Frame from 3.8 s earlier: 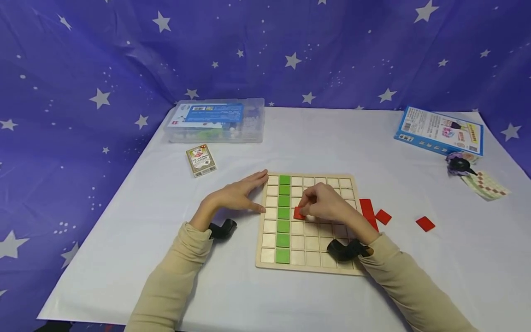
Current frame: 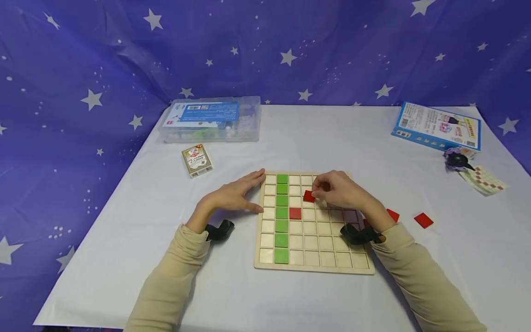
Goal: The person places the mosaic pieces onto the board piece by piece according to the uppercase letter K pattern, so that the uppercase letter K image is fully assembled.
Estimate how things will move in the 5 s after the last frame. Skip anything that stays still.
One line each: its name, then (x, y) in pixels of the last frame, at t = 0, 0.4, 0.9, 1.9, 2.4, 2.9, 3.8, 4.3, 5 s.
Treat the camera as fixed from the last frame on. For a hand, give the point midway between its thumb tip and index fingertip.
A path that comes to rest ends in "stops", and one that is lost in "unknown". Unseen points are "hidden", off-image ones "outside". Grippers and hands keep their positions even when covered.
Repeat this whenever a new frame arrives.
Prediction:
red square mosaic tile: (424, 220) (424, 220) (424, 220) (422, 216) (358, 173) (320, 190) stops
red square mosaic tile: (393, 215) (393, 215) (393, 215) (393, 215) (393, 215) (393, 215) (393, 215) (400, 205) (341, 175)
right hand: (314, 196) (311, 196) (319, 193) (418, 218) (361, 176) (324, 189) (375, 207) (395, 209) (346, 173)

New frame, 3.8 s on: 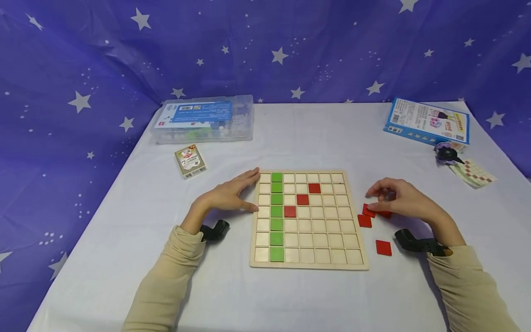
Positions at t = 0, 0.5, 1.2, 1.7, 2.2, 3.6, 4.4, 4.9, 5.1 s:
red square mosaic tile: (385, 213) (390, 199) (334, 171) (325, 178) stops
red square mosaic tile: (368, 210) (368, 210) (368, 210) (368, 210) (368, 210) (369, 212) (349, 205) (307, 211) (307, 212)
right hand: (368, 203) (387, 204) (339, 170) (329, 175) (330, 175) (367, 217) (349, 204) (310, 208) (309, 211)

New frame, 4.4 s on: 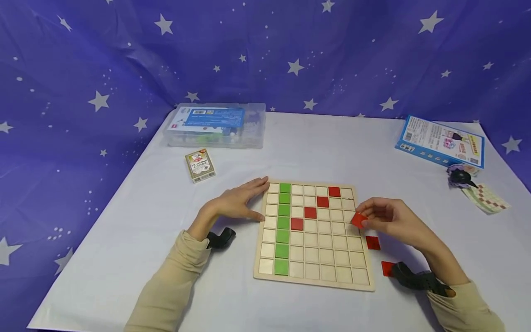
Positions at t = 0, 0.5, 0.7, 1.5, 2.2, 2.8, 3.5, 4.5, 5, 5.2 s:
red square mosaic tile: (358, 220) (315, 223) (315, 224) (313, 236) stops
red square mosaic tile: (373, 243) (373, 243) (373, 243) (373, 243) (373, 243) (374, 235) (373, 235) (347, 232) stops
right hand: (358, 220) (319, 221) (318, 223) (318, 234) (355, 231) (372, 237) (367, 236) (347, 233) stops

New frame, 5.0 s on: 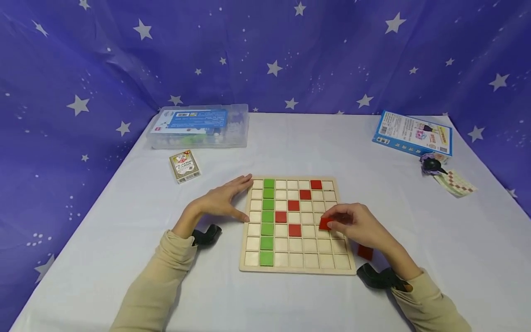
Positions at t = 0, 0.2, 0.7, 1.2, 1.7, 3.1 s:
red square mosaic tile: (326, 223) (326, 223) (325, 220) (308, 243) (309, 242) (311, 249)
right hand: (325, 224) (325, 224) (322, 220) (310, 241) (310, 240) (351, 250)

